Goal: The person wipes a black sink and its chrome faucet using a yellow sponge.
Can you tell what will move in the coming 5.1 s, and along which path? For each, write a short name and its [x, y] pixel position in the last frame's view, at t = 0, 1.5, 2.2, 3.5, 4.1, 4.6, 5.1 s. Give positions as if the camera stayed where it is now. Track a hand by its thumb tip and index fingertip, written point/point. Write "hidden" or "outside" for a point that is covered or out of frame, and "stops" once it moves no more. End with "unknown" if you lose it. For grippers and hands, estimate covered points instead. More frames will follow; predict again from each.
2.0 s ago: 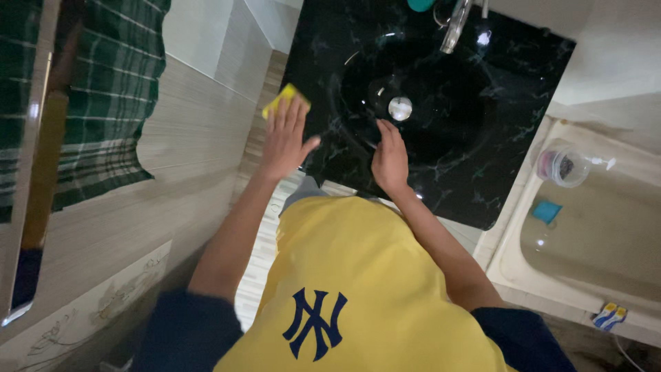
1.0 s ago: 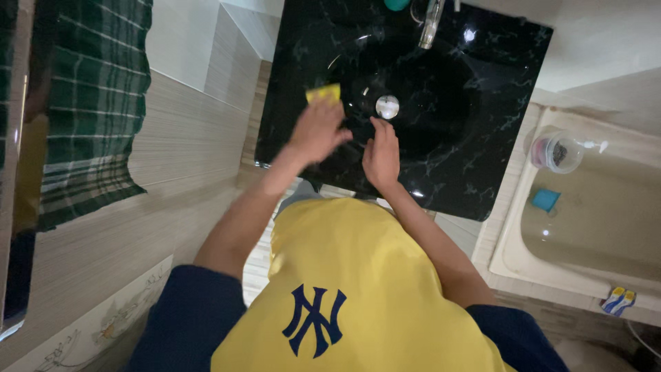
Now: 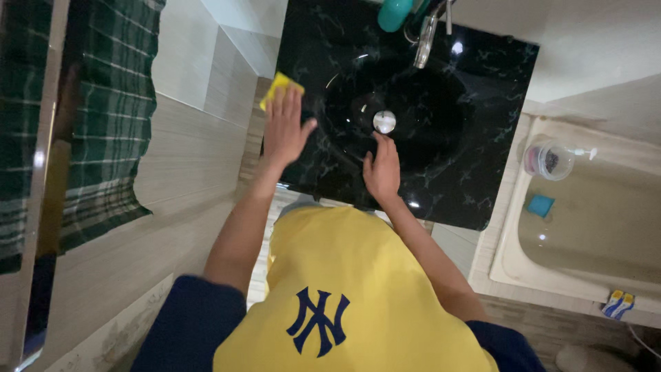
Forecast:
yellow sponge: [281, 94] [298, 17] outside [335, 68] [312, 80] [325, 122] [358, 145]
left hand: [316, 123]/[296, 91] [334, 52]/[314, 12] [338, 37]/outside [354, 112]/[350, 75] [336, 121]/[330, 83] [345, 163]/[341, 131] [377, 178]/[370, 153]
right hand: [369, 155]/[376, 133] [361, 148]/[374, 130] [360, 148]/[375, 129] [365, 151]/[380, 131] [365, 153]/[379, 131] [371, 151]/[385, 131] [372, 153]/[366, 143]

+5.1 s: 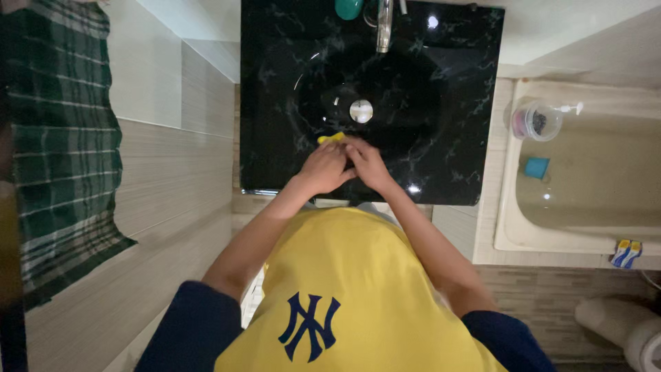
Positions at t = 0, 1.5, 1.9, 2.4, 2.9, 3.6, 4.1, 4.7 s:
yellow sponge: [333, 143] [351, 92] [337, 92] [331, 77] [338, 66] [375, 84] [359, 88] [340, 106]
left hand: [357, 173]/[347, 149] [291, 95]/[291, 75] stops
right hand: [348, 148]/[342, 139] [323, 107]/[345, 92] [319, 111]/[329, 93] [307, 105]/[328, 76] [322, 101]/[334, 68] [344, 101]/[363, 78] [331, 111]/[346, 89] [327, 119]/[334, 105]

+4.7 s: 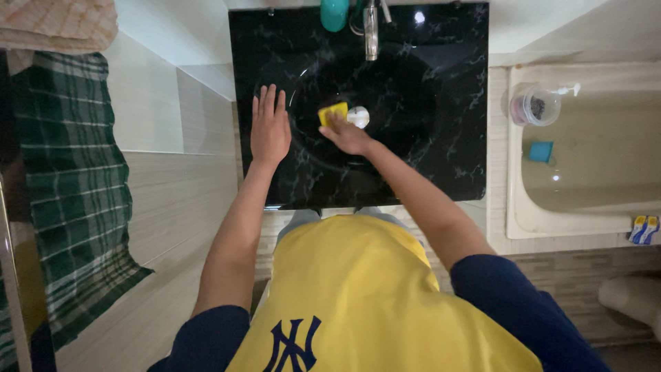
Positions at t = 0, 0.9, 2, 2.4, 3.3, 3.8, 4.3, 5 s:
yellow sponge: [334, 115] [324, 151] [380, 113] [412, 84] [398, 29] [386, 13] [392, 11] [429, 33]
right hand: [322, 130]/[328, 114] [321, 173]/[317, 151] [365, 144]/[370, 124] [402, 119]/[406, 97] [375, 70]/[389, 32] [360, 54]/[378, 9] [365, 53]/[380, 13] [395, 66]/[425, 25]

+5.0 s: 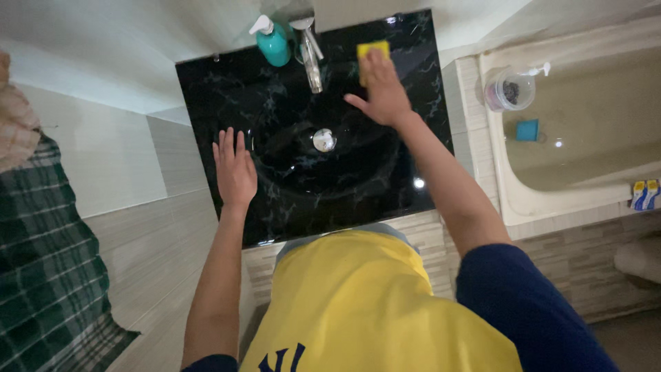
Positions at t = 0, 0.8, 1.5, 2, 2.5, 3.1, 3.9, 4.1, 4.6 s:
yellow sponge: [373, 60] [417, 53] [426, 52] [356, 76] [266, 118] [294, 121] [369, 82] [352, 61] [427, 58]
right hand: [348, 97]/[368, 53] [379, 89]/[408, 47] [388, 82]/[421, 42] [335, 117]/[349, 69] [284, 141]/[262, 115] [304, 144]/[290, 115] [350, 116]/[364, 82] [331, 95]/[346, 57] [387, 80]/[424, 52]

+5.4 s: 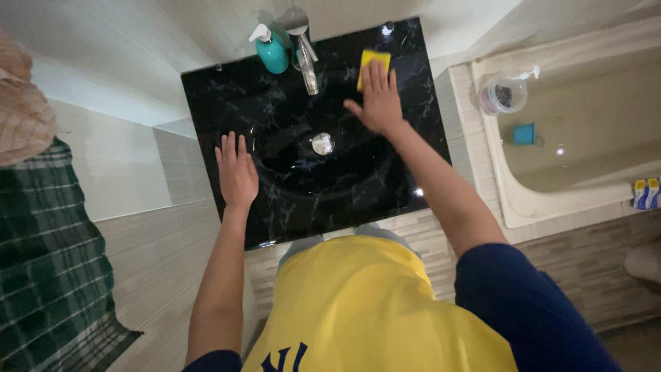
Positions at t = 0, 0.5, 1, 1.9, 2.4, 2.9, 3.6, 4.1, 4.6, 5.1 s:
yellow sponge: [374, 68] [410, 31] [413, 101] [419, 117] [434, 115] [425, 154] [432, 152] [416, 180] [399, 197] [386, 179]
left hand: [248, 154]/[241, 138] [250, 153]/[242, 135] [252, 151]/[245, 134] [351, 190]/[351, 177] stops
right hand: [348, 102]/[370, 64] [371, 58]/[407, 27] [384, 132]/[411, 94] [393, 130]/[408, 106] [403, 130]/[436, 104] [394, 182]/[415, 144] [398, 176]/[421, 143] [391, 211]/[405, 175] [374, 227]/[387, 189] [359, 210]/[377, 173]

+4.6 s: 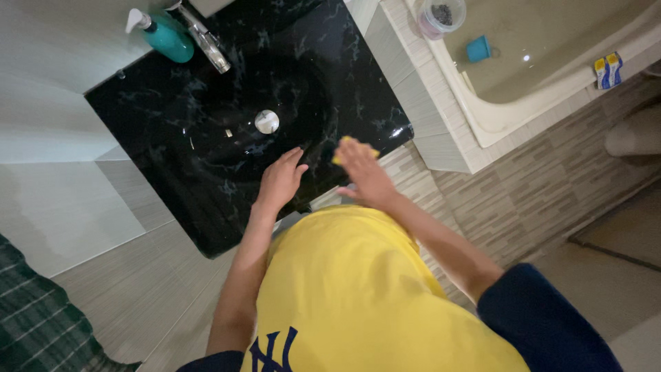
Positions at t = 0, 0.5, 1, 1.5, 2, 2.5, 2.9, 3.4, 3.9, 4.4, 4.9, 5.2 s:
yellow sponge: [354, 153] [335, 138] [346, 116] [356, 122] [345, 143] [311, 143] [340, 152] [345, 123] [295, 177] [311, 192] [305, 181] [265, 209]
left hand: [304, 167]/[300, 150] [302, 165]/[299, 149] [288, 168]/[293, 146] [297, 164]/[300, 144] [361, 162]/[350, 130] [335, 147]/[311, 130] [360, 179]/[342, 137] [372, 138]/[341, 104] [321, 194]/[296, 162] [325, 220]/[322, 184] [334, 205]/[309, 170] [300, 221]/[267, 196]
right hand: [337, 191]/[339, 148] [317, 178]/[324, 135] [326, 157]/[331, 114] [335, 159]/[342, 117] [369, 142]/[385, 106] [370, 139]/[384, 106] [367, 140]/[379, 106] [368, 137]/[382, 104] [361, 137]/[372, 104] [354, 143]/[361, 108] [319, 163]/[317, 131] [306, 175]/[300, 145]

